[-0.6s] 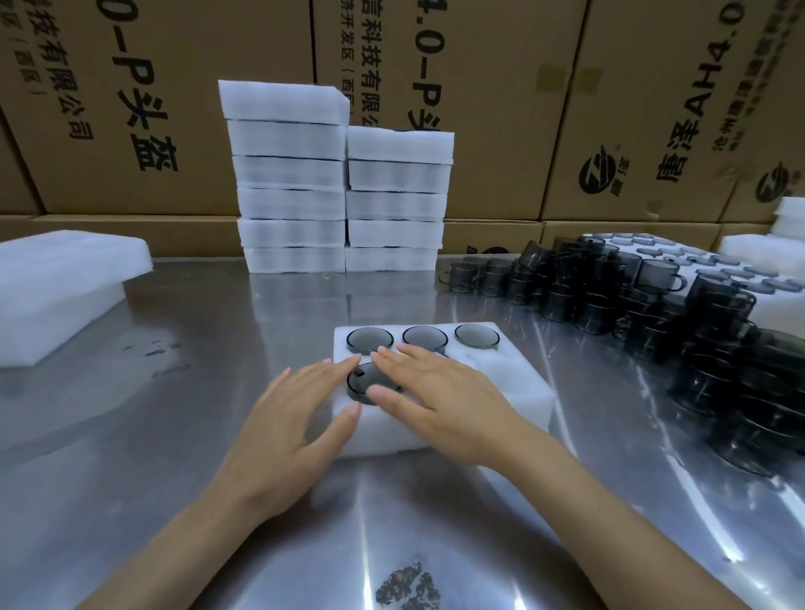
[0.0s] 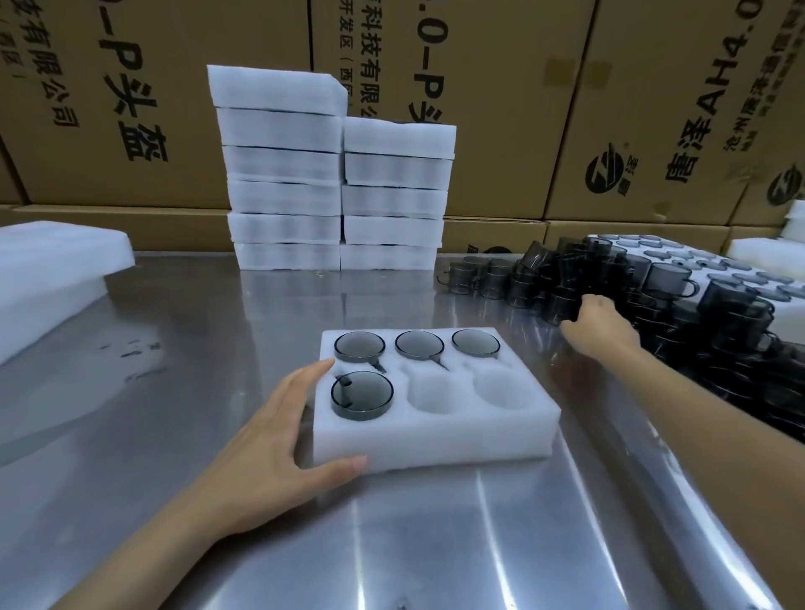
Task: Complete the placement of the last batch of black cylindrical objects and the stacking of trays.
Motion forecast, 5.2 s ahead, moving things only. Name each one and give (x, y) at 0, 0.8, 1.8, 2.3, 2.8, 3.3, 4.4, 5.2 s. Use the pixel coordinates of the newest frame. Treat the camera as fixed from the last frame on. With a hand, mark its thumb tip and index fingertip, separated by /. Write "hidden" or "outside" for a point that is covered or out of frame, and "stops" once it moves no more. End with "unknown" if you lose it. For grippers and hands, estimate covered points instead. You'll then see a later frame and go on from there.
smoky black glass cup: (578, 345) (547, 362) (417, 380) (428, 381) (431, 388) stops
left hand: (366, 474)/(342, 353) (364, 475)/(340, 359) (362, 472)/(337, 355) (365, 474)/(340, 354) (430, 442)/(423, 320) (433, 460)/(436, 364) (422, 458)/(418, 411) (363, 391)/(375, 361)
right hand: (567, 323)/(582, 315) (529, 338)/(565, 356) (398, 362)/(435, 352) (402, 365)/(433, 353) (461, 362)/(443, 315) (429, 406)/(409, 368) (439, 421)/(445, 372) (552, 321)/(568, 302)

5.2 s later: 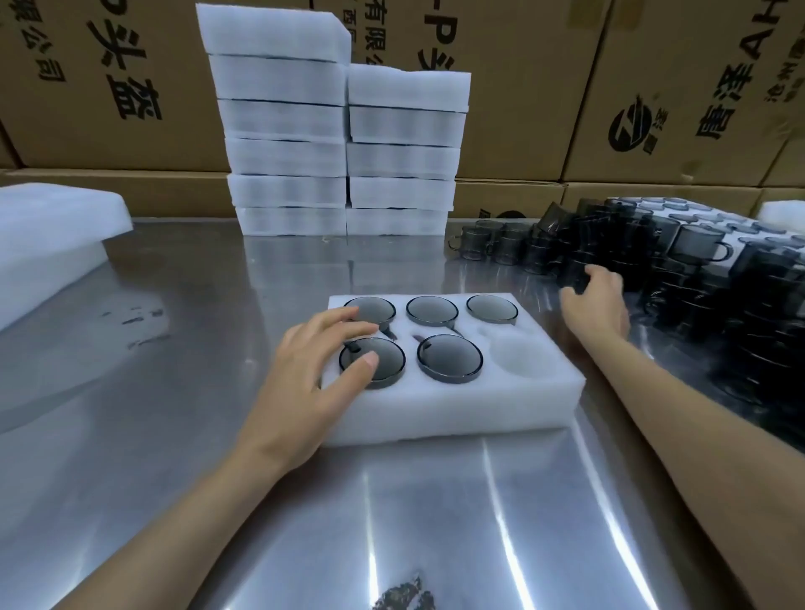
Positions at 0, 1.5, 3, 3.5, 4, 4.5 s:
white foam tray with six slots: (449, 372) (449, 372) (449, 372) (447, 369) (444, 226) hidden
smoky black glass cup: (449, 358) (449, 358) (449, 358) (449, 356) (446, 199) hidden
smoky black glass cup: (579, 274) (569, 329) (519, 355) (520, 350) (515, 200) hidden
left hand: (374, 358)/(385, 327) (379, 356)/(383, 323) (539, 415)/(525, 332) (375, 350)/(370, 343) (357, 197)/(352, 194) unknown
right hand: (572, 287)/(590, 267) (542, 324)/(555, 280) (529, 355)/(500, 321) (540, 338)/(516, 361) (509, 215)/(506, 220) unknown

